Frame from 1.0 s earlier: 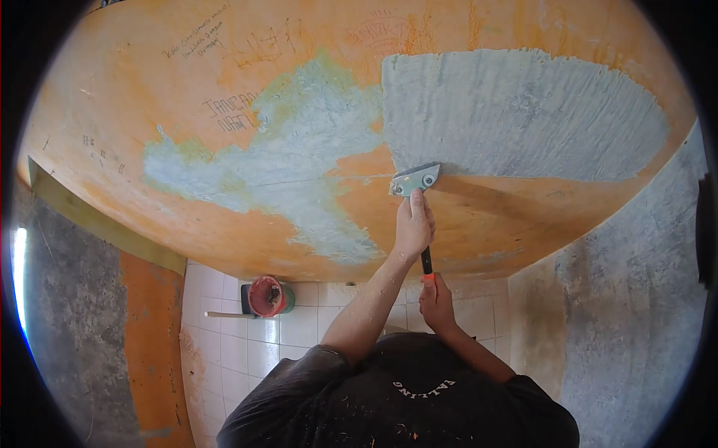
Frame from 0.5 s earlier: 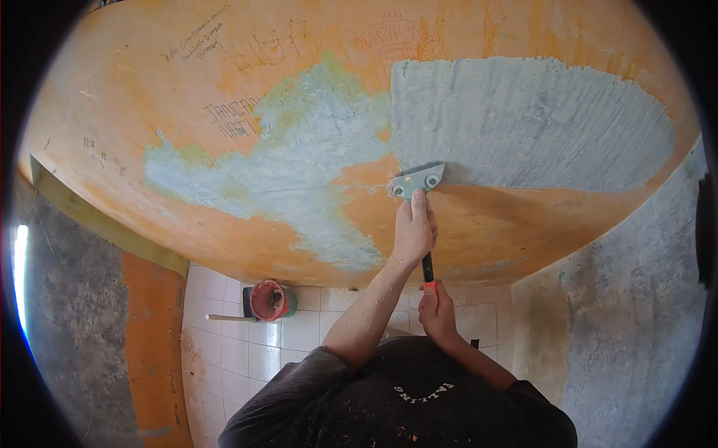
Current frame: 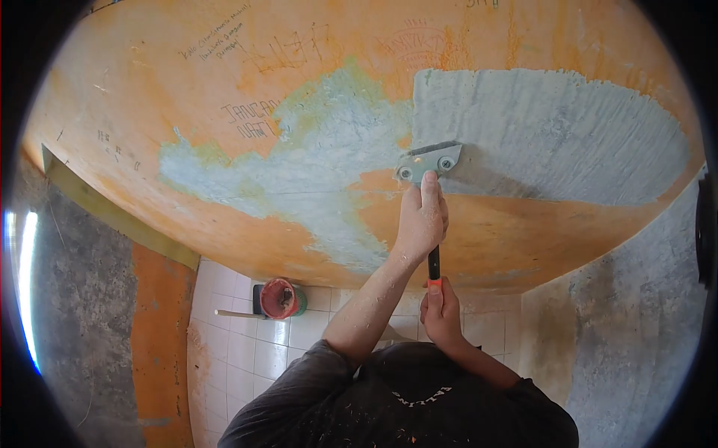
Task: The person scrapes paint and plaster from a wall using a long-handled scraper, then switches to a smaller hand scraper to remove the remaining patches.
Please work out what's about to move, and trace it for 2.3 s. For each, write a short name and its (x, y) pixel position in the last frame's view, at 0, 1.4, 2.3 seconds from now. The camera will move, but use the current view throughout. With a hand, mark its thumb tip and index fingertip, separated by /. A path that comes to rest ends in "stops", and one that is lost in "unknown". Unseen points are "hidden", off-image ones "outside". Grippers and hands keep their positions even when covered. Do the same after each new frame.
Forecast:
long-handled scraper with orange and black grip: (432, 216) (445, 240) (437, 206)
left hand: (428, 171)/(435, 204) (452, 206)/(455, 229) (428, 149)/(446, 174)
right hand: (432, 286)/(424, 292) (457, 301)/(438, 303) (439, 284)/(430, 296)

